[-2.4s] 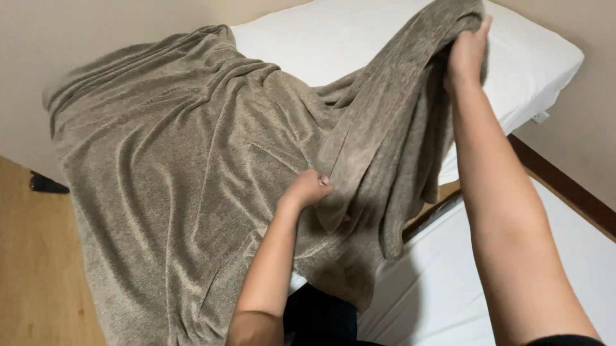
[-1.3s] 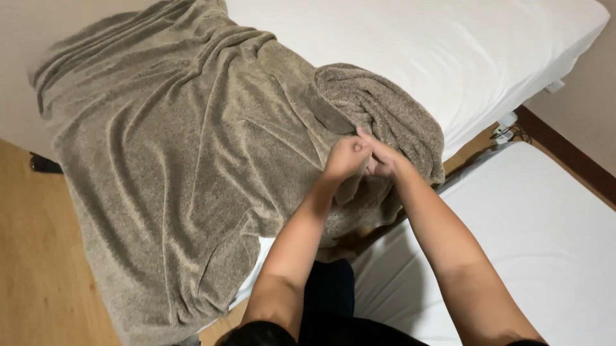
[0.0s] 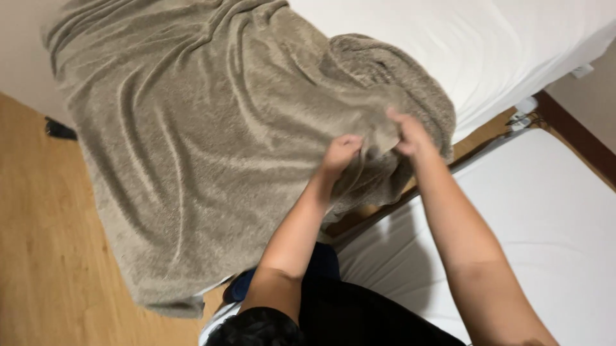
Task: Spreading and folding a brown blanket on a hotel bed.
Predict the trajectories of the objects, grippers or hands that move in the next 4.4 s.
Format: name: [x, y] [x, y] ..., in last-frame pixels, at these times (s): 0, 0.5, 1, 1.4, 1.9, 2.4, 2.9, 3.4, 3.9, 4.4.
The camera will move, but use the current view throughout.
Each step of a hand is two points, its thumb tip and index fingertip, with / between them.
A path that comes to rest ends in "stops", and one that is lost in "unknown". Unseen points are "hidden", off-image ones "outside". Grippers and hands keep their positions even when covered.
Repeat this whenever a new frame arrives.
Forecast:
brown fleece blanket: [226, 125] [219, 124] [210, 127] [204, 127] [215, 126] [211, 129] [207, 130] [213, 126] [215, 127] [238, 129]
left hand: [359, 143]/[363, 142] [377, 126]/[365, 123] [350, 135]/[347, 137] [345, 139]/[335, 134] [351, 116]/[350, 115] [352, 124]/[350, 121] [351, 128]/[349, 125] [363, 127]/[360, 126] [375, 136]/[372, 136] [396, 135]/[390, 136]
right hand: [383, 107]/[381, 114] [382, 109]/[368, 124] [379, 148]/[384, 158] [368, 151]/[375, 163] [458, 60]/[457, 68] [370, 162]/[383, 173] [354, 189]/[363, 187] [412, 132]/[409, 134] [431, 109]/[426, 115] [418, 138]/[414, 144]

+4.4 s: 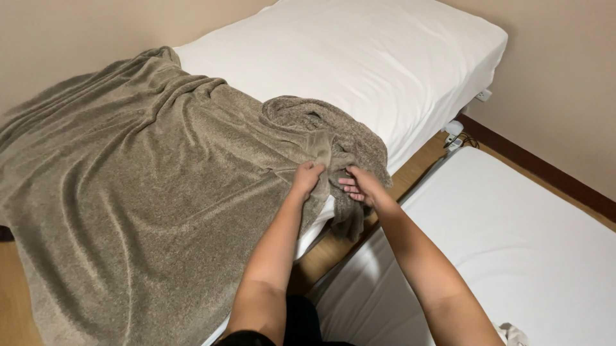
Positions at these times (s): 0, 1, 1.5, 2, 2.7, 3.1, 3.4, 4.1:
brown fleece blanket: [173, 192] [170, 198] [190, 188] [200, 179] [190, 180] [190, 181] [200, 176] [189, 179]
left hand: [328, 167]/[324, 169] [328, 175]/[326, 170] [338, 168]/[337, 168] [349, 174]/[343, 174] [342, 174]/[343, 175] [334, 126]/[328, 136] [359, 130]/[354, 135] [299, 116]/[286, 118]
right hand: [346, 167]/[346, 172] [342, 164]/[335, 175] [366, 123]/[348, 133] [359, 127]/[362, 134] [331, 144]/[343, 150] [340, 139]/[348, 143] [366, 100]/[356, 130] [344, 114]/[350, 115]

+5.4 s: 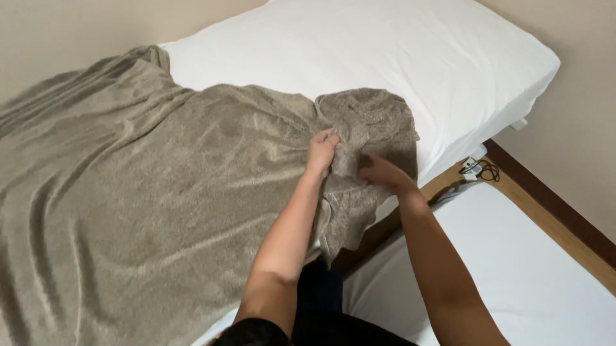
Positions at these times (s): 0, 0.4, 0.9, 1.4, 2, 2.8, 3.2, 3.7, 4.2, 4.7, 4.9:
brown fleece blanket: [173, 187] [165, 196] [154, 205] [158, 207] [161, 202] [165, 203] [167, 206] [166, 210] [169, 208] [170, 215] [168, 216]
left hand: [339, 136]/[336, 130] [335, 179]/[326, 168] [315, 203]/[306, 199] [325, 195]/[323, 197] [331, 211]/[329, 210] [360, 192]/[355, 190] [361, 211]/[359, 207] [364, 179]/[360, 164] [382, 159]/[373, 150] [331, 144]/[317, 136] [321, 150]/[312, 150]
right hand: [361, 172]/[362, 171] [354, 160]/[362, 164] [347, 198]/[350, 198] [325, 216]/[323, 224] [373, 184]/[367, 181] [370, 186]/[366, 186] [412, 177]/[399, 180] [418, 168]/[400, 169] [372, 188]/[371, 185] [384, 171]/[381, 173] [389, 160]/[382, 160]

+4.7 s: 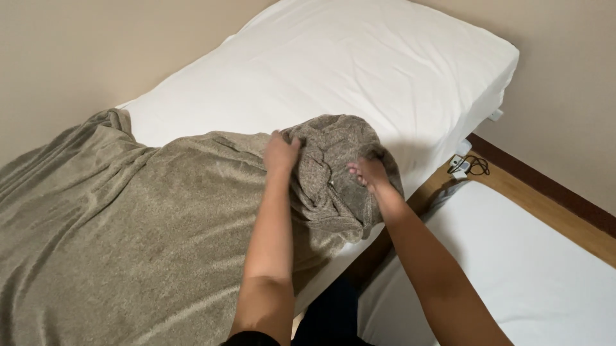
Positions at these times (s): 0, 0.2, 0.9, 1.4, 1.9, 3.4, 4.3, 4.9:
left hand: [300, 143]/[287, 138] [295, 152]/[287, 154] [358, 163]/[355, 159] [303, 155]/[299, 151] [311, 155]/[304, 152] [315, 149]/[310, 143] [318, 111]/[321, 112] [324, 164]/[312, 151]
right hand: [359, 160]/[358, 164] [360, 148]/[354, 150] [349, 152]/[362, 158] [351, 155]/[359, 145] [349, 150]/[356, 144] [346, 162]/[352, 160] [343, 154]/[353, 163] [345, 175]/[356, 178]

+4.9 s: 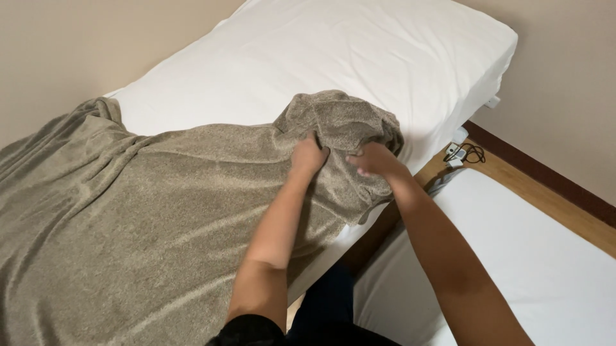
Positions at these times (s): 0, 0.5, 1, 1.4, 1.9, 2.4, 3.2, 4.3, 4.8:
brown fleece blanket: [168, 226] [168, 226] [167, 228] [167, 231] [170, 232] [170, 234] [179, 228] [178, 226] [174, 239]
left hand: [328, 151]/[315, 138] [318, 127]/[316, 126] [301, 137]/[297, 138] [288, 137]/[283, 132] [295, 143]/[296, 139] [286, 135]/[282, 135] [270, 87]/[274, 91] [279, 103]/[279, 104] [262, 143]/[253, 132]
right hand: [349, 162]/[360, 166] [344, 173]/[358, 168] [357, 172]/[369, 179] [333, 167]/[346, 165] [315, 149]/[319, 162] [312, 156]/[313, 156] [297, 124]/[306, 127] [312, 128]/[313, 133] [321, 155]/[323, 165]

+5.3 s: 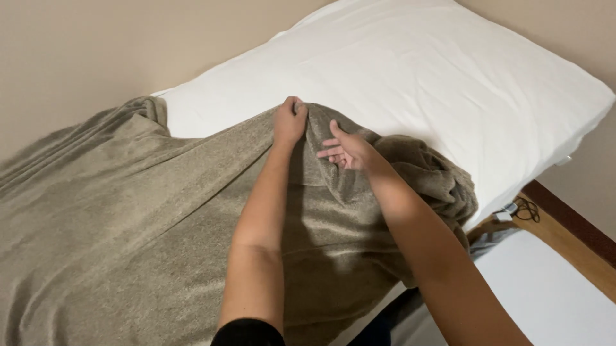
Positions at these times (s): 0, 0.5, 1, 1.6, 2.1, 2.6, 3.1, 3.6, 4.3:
brown fleece blanket: [212, 235] [206, 230] [212, 220] [208, 217] [211, 220] [215, 220] stops
left hand: [301, 107]/[301, 106] [301, 120]/[299, 121] [299, 107]/[295, 105] [330, 132]/[330, 131] [351, 152]/[347, 151] [380, 154]/[372, 144] [398, 169]/[398, 154] [417, 185]/[408, 171] [384, 129]/[385, 124]
right hand: [331, 120]/[324, 144] [324, 147]/[330, 146] [325, 146]/[326, 149] [343, 134]/[341, 135] [372, 142]/[370, 142] [402, 152]/[402, 152] [406, 188]/[429, 187] [418, 152]/[423, 154] [404, 168]/[408, 164]

